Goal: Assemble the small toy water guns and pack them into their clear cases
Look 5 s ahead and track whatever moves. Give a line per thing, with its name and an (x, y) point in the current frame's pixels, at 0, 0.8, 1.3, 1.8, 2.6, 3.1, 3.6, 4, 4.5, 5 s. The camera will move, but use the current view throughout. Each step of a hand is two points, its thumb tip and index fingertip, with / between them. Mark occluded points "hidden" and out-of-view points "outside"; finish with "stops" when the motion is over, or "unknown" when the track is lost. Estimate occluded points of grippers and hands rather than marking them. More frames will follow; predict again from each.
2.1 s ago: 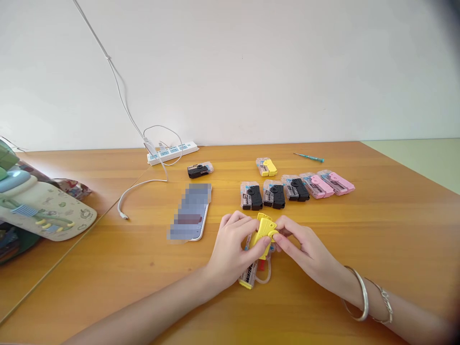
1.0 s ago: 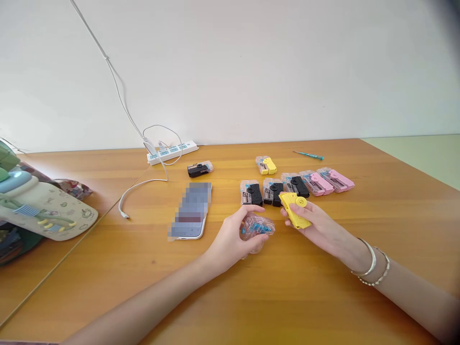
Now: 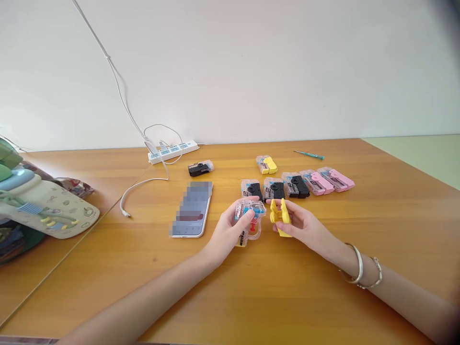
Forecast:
clear water gun body: (250, 218) (256, 231) (257, 234) (257, 236) (257, 235) (265, 220) (267, 224) (294, 186) (289, 157) (288, 162)
yellow water gun grip: (281, 218) (279, 237) (279, 240) (279, 243) (278, 241) (284, 225) (281, 234) (306, 196) (296, 159) (296, 164)
left hand: (254, 209)/(257, 200) (262, 223)/(260, 225) (264, 225)/(260, 231) (264, 229)/(259, 234) (263, 225)/(257, 234) (268, 233)/(265, 234) (273, 248)/(267, 248) (269, 247)/(278, 234) (262, 248)/(276, 238) (268, 250)/(280, 244)
right hand: (275, 222)/(268, 206) (265, 249)/(267, 230) (263, 252)/(261, 230) (264, 259)/(269, 243) (262, 252)/(261, 233) (270, 229)/(265, 216) (278, 224)/(265, 214) (301, 185)/(294, 180) (289, 148)/(291, 145) (292, 154)/(295, 150)

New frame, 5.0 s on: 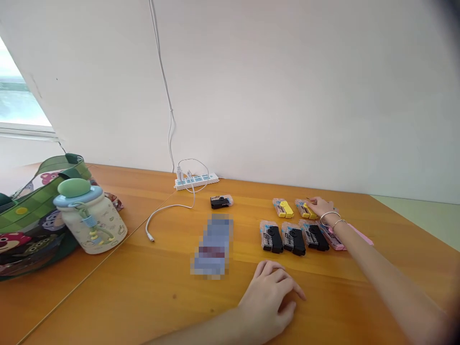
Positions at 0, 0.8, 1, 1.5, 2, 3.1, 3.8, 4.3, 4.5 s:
clear water gun body: (280, 208) (282, 209) (295, 245) (288, 280) (285, 283) (290, 302) (307, 314) (314, 310) (317, 312)
yellow water gun grip: (287, 209) (288, 209) (304, 241) (304, 285) (298, 287) (309, 280) (308, 283) (315, 274) (318, 275)
small yellow round cap: hidden hidden (297, 238) (293, 277) (289, 280) (309, 289) (314, 292) (321, 282) (324, 284)
left hand: (294, 306)/(307, 301) (287, 288)/(298, 279) (277, 258)/(279, 245) (282, 258)/(281, 250) (279, 257)/(282, 249) (289, 268)/(295, 264) (304, 290)/(302, 281) (306, 288)/(305, 271) (306, 291)/(306, 272)
right hand: (308, 201)/(310, 198) (284, 216)/(281, 206) (299, 255)/(294, 237) (302, 299)/(292, 269) (304, 300)/(294, 264) (321, 288)/(302, 267) (314, 279)/(306, 274) (319, 271)/(310, 265) (324, 270)/(312, 265)

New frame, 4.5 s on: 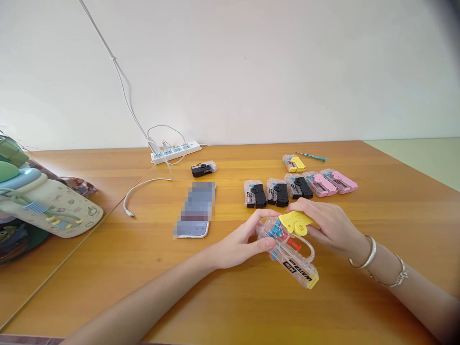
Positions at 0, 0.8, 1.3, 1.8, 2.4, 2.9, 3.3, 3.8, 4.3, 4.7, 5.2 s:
clear water gun body: (289, 255) (269, 283) (266, 272) stops
yellow water gun grip: (295, 222) (290, 223) (284, 230) (272, 214) (257, 211) (252, 207) (262, 207) (267, 227) (268, 231) (264, 235) (265, 241)
small yellow round cap: (300, 229) (287, 230) (281, 239) (274, 225) hidden hidden hidden hidden hidden hidden (268, 215)
small yellow round cap: hidden hidden hidden hidden hidden hidden hidden hidden (269, 220) (270, 227) (271, 232)
left hand: (278, 239)/(282, 222) (274, 246)/(278, 251) (261, 224)/(267, 222) (268, 226)/(265, 236) (260, 219)/(252, 234) (251, 213)/(250, 231) (262, 220)/(264, 228) (259, 227)/(273, 230) (266, 224)/(268, 235) (264, 224)/(256, 241) (265, 232)/(253, 244)
right hand: (300, 217)/(290, 215) (292, 224)/(286, 217) (287, 228)/(290, 221) (291, 218)/(295, 219) (266, 218)/(270, 224) (261, 213)/(259, 217) (279, 211)/(274, 212) (278, 220)/(269, 217) (278, 224)/(270, 223) (274, 231)/(272, 227) (279, 231)/(279, 237)

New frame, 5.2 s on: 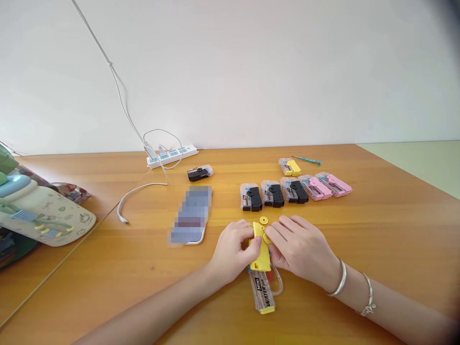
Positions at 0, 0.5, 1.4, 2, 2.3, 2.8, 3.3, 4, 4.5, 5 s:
yellow water gun grip: (260, 247) (261, 240) (257, 242) (259, 234) (265, 232) (267, 234) (268, 241) (268, 238) (267, 234) (269, 222)
small yellow round cap: (264, 220) (264, 220) (264, 220) (268, 222) (270, 223) (275, 225) (274, 233) (274, 230) (268, 226) (271, 212)
small yellow round cap: (267, 238) (271, 215) (267, 239) (265, 229) (271, 239) (271, 242) (272, 249) (273, 247) (273, 240) (275, 224)
left hand: (261, 239)/(249, 251) (260, 229)/(265, 246) (262, 241)/(262, 250) (261, 233)/(262, 231) (264, 240)/(270, 237) (260, 240)/(271, 241) (259, 240)/(274, 245) (262, 241)/(272, 243) (267, 241)/(272, 237) (258, 232)/(266, 224)
right hand: (275, 237)/(274, 243) (278, 217)/(269, 215) (268, 233)/(274, 242) (272, 222)/(264, 217) (270, 223)/(265, 224) (273, 215)/(269, 227) (269, 223)/(271, 229) (272, 218)/(275, 232) (271, 226)/(271, 230) (269, 227)/(268, 217)

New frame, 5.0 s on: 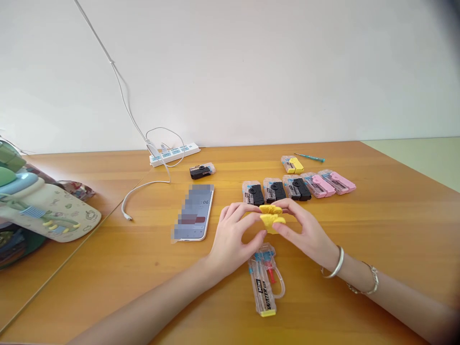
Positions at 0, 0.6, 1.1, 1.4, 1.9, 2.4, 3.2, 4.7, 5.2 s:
clear water gun body: (264, 279) (262, 267) (253, 242) (248, 235) (252, 246) (254, 255) (256, 264) (269, 238) (270, 237)
yellow water gun grip: (272, 218) (296, 201) (291, 207) (276, 223) (274, 244) (274, 244) (274, 250) (284, 235) (283, 237)
left hand: (261, 229)/(269, 221) (274, 254)/(272, 243) (263, 221)/(260, 212) (253, 209)/(254, 207) (260, 224)/(259, 219) (262, 228)/(263, 228) (262, 231)/(265, 233) (271, 243)/(265, 208) (269, 240)/(265, 211)
right hand: (271, 223)/(271, 213) (290, 193)/(288, 199) (284, 201)/(283, 205) (274, 216)/(266, 216) (258, 253)/(262, 240) (258, 254)/(256, 238) (259, 265)/(247, 231) (271, 226)/(265, 221) (271, 228)/(264, 220)

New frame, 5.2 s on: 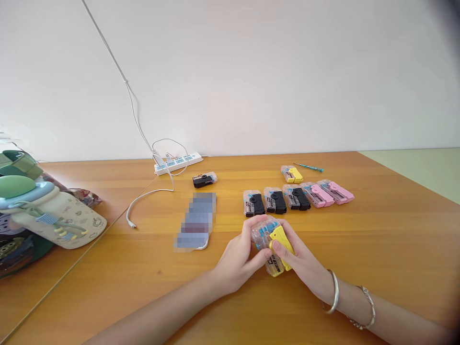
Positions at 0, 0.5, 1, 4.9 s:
clear water gun body: (270, 245) (260, 225) (282, 172) (271, 173)
yellow water gun grip: (282, 246) (273, 226) (292, 170) (276, 175)
left hand: (270, 249)/(266, 220) (258, 228)/(252, 205) (258, 240)/(268, 244) (263, 258)/(274, 267)
right hand: (271, 237)/(264, 228) (267, 235)/(263, 222) (290, 176)/(290, 167) unknown

